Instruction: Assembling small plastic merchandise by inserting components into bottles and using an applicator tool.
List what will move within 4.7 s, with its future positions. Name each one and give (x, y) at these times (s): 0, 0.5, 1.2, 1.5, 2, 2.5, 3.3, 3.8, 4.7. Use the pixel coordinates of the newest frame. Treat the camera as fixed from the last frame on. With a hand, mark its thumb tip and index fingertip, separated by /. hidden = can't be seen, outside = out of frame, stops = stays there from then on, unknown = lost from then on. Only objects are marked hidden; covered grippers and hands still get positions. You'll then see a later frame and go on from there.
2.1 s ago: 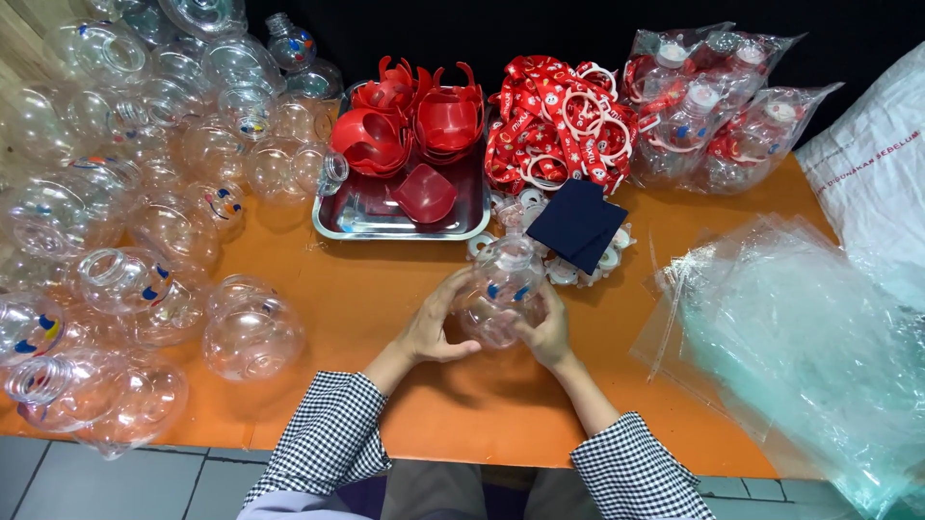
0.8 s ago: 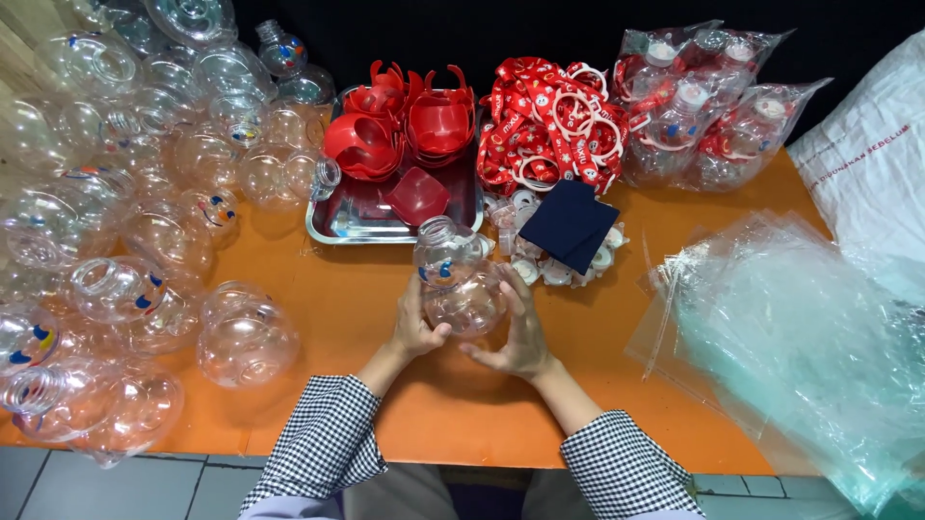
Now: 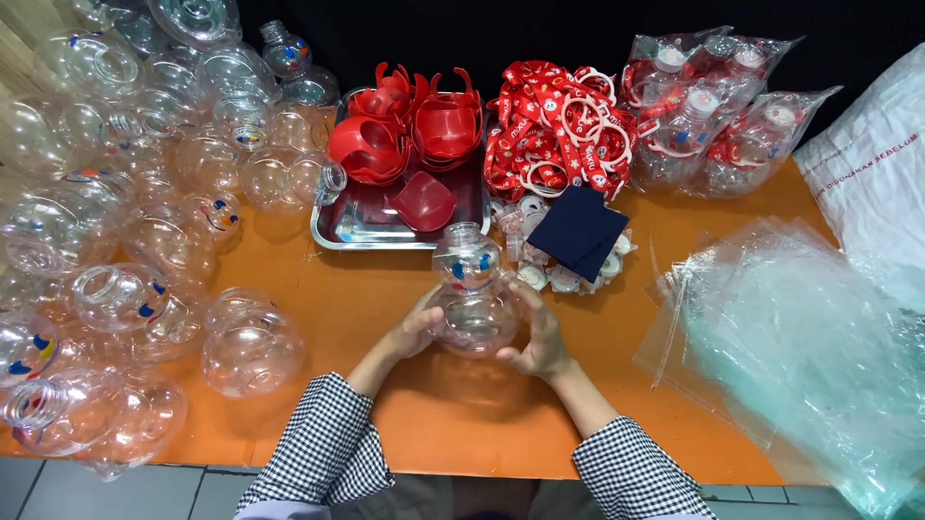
clear snowman-shaped plastic bottle: (471, 292) (468, 283) (430, 277) stops
navy blue cloth: (578, 231) (575, 233) (553, 284) (546, 290) (527, 298) (534, 347) (530, 310) stops
left hand: (449, 307)/(476, 276) (445, 298)/(468, 273) (421, 308)/(410, 252) (412, 304)/(408, 247) (406, 312)/(393, 293) (507, 366)/(497, 306) (511, 300)/(515, 309) (507, 302)/(514, 296) (496, 301)/(505, 285)
right hand: (497, 362)/(511, 285) (570, 264)/(576, 231) (580, 288)/(564, 270) (574, 281)/(557, 276) (538, 282)/(539, 279) (524, 336)/(526, 335) (580, 284)/(555, 264) (556, 310)/(547, 273) (546, 316)/(539, 275)

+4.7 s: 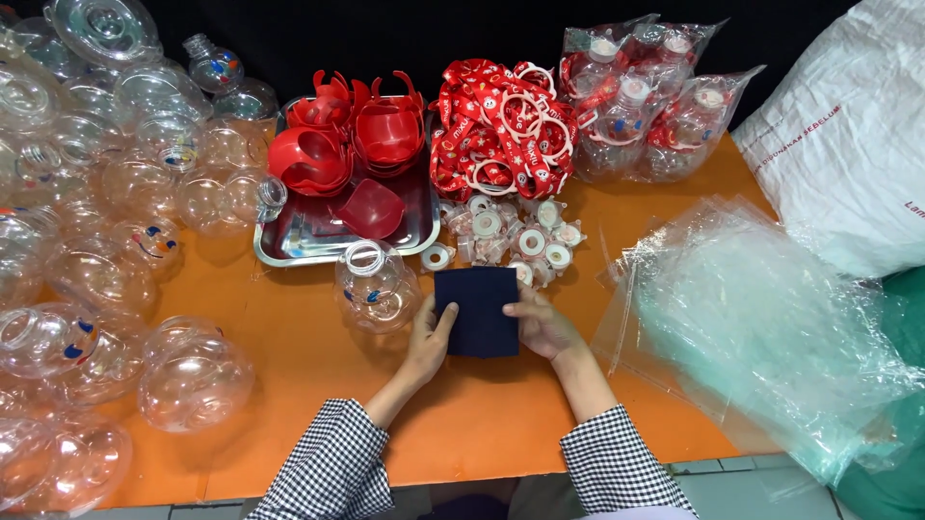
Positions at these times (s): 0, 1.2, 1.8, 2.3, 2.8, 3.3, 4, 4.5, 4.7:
navy blue cloth: (477, 311) (474, 297) (471, 297) (500, 322) (485, 319) (480, 322) (496, 319) (483, 298) (485, 298)
left hand: (451, 304)/(459, 287) (463, 319)/(460, 287) (461, 311)/(458, 303) (471, 314)/(468, 339) (461, 314)/(473, 311) (459, 300)/(474, 317) (463, 328)/(474, 326) (471, 319)/(464, 306) (475, 321)/(465, 300)
right hand: (500, 315)/(492, 273) (489, 317)/(484, 273) (487, 316)/(483, 286) (511, 294)/(510, 294) (520, 275)/(500, 288) (490, 316)/(488, 284) (521, 311)/(530, 318) (507, 286)/(498, 261) (486, 311)/(494, 271)

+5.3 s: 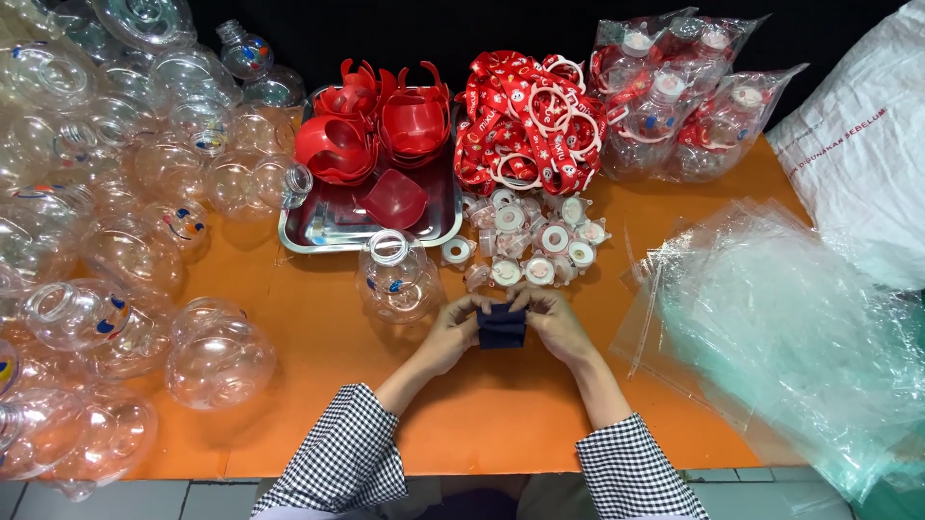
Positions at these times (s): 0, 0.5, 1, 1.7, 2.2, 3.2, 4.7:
clear snowman-shaped plastic bottle: (397, 279) (397, 279) (397, 279) (419, 292) (448, 310) (460, 301) (452, 296)
navy blue cloth: (502, 325) (500, 314) (535, 289) (540, 291) (476, 343) (495, 331) (457, 352)
left hand: (492, 311)/(491, 313) (494, 318)/(483, 301) (468, 321)/(460, 319) (428, 309)/(393, 248) (461, 328)/(429, 265) (462, 337)/(449, 280) (440, 313)/(427, 279)
right hand: (509, 317)/(509, 312) (527, 319)/(516, 329) (519, 290)/(530, 273) (532, 294)/(536, 272) (484, 361)/(458, 335) (500, 350)/(487, 303) (454, 375)/(437, 348)

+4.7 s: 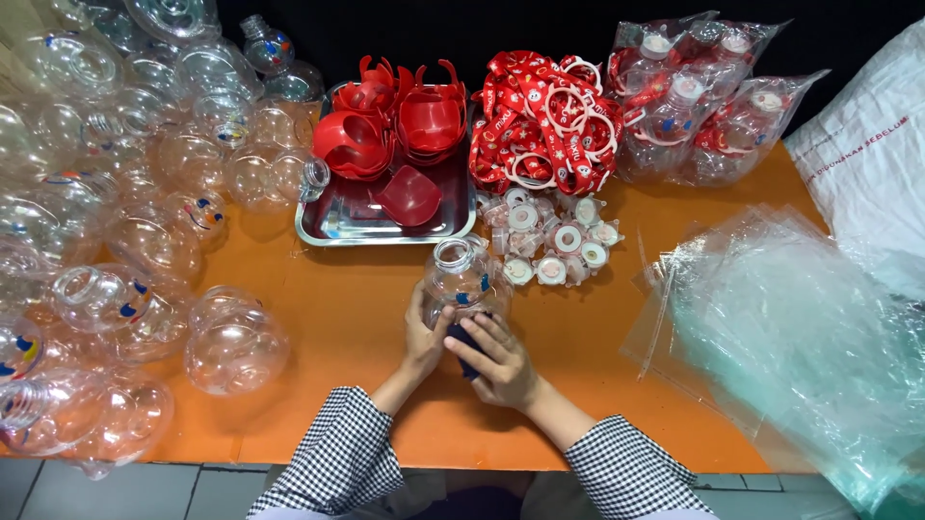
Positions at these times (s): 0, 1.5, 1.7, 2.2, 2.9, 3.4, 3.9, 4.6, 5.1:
clear snowman-shaped plastic bottle: (464, 292) (455, 305) (477, 320) (466, 304) (458, 294) (461, 291) (470, 295) (459, 281) (455, 282)
navy blue cloth: (468, 347) (511, 311) (526, 303) (513, 306) (507, 314) (510, 304) (507, 302) (484, 326) (509, 294)
left hand: (453, 307)/(440, 274) (460, 338)/(430, 280) (480, 354)/(458, 285) (475, 334)/(450, 281) (458, 323)/(445, 284) (457, 312)/(449, 280) (465, 316)/(458, 284) (440, 297)/(448, 277) (424, 288)/(440, 265)
right hand: (464, 369)/(448, 342) (514, 328)/(514, 290) (530, 306)/(508, 290) (516, 323)/(511, 287) (504, 335)/(502, 299) (508, 324)/(508, 289) (512, 323)/(505, 287) (482, 349)/(470, 323) (508, 326)/(513, 289)

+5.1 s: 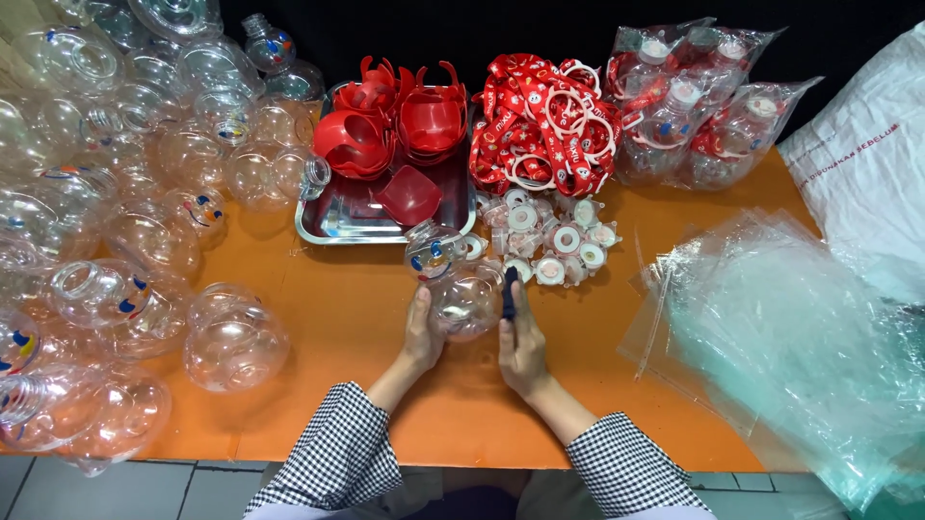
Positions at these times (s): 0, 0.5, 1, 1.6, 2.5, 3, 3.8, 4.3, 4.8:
clear snowman-shaped plastic bottle: (454, 282) (448, 276) (459, 293) (461, 278) (456, 279) (452, 275) (473, 296) (472, 289) (481, 309)
navy blue cloth: (509, 293) (503, 295) (517, 302) (509, 309) (498, 312) (500, 295) (512, 294) (487, 332) (520, 312)
left hand: (423, 287)/(439, 265) (430, 284)/(434, 255) (444, 311)/(461, 270) (434, 288)/(448, 262) (436, 284)/(448, 258) (430, 283)/(435, 254) (465, 320)/(458, 276) (467, 315)/(453, 267) (476, 333)/(468, 281)
right hand: (507, 325)/(512, 289) (489, 325)/(506, 285) (509, 338)/(526, 289) (503, 333)/(508, 298) (496, 336)/(495, 305) (494, 325)/(496, 295) (522, 322)/(512, 286) (487, 360)/(470, 330) (527, 325)/(514, 292)

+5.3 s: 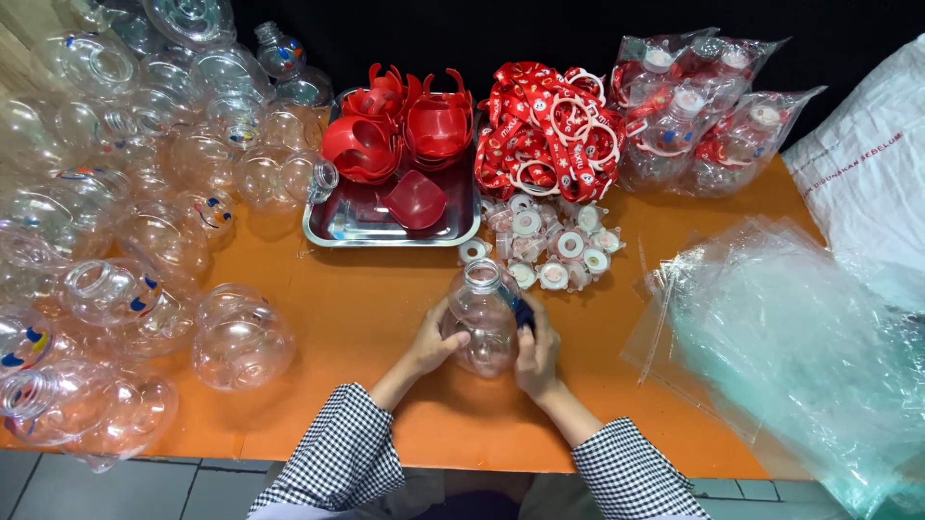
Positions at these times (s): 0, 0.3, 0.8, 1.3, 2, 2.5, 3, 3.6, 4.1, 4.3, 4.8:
clear snowman-shaped plastic bottle: (484, 316) (484, 318) (469, 294) (464, 292) (473, 302) (471, 300) (475, 302) (466, 294) (460, 285) stops
navy blue cloth: (523, 315) (523, 315) (505, 314) (505, 315) (514, 327) (513, 313) (516, 302) (513, 293) (513, 298) (487, 322) (490, 332)
left hand: (474, 334)/(477, 293) (469, 335)/(476, 291) (457, 309)/(456, 272) (460, 318)/(447, 269) (447, 312)/(469, 281) (468, 325)/(465, 281) (469, 326)/(465, 285) (462, 321)/(455, 278) (446, 307)/(445, 266) stops
right hand: (524, 329)/(519, 297) (522, 321)/(509, 292) (511, 340)/(503, 300) (467, 346)/(492, 306) (507, 351)/(501, 325) (511, 341)/(500, 307) (523, 324)/(514, 288) (521, 321)/(514, 290) (514, 331)/(519, 296) (476, 361)/(474, 329) (470, 360)/(485, 342)

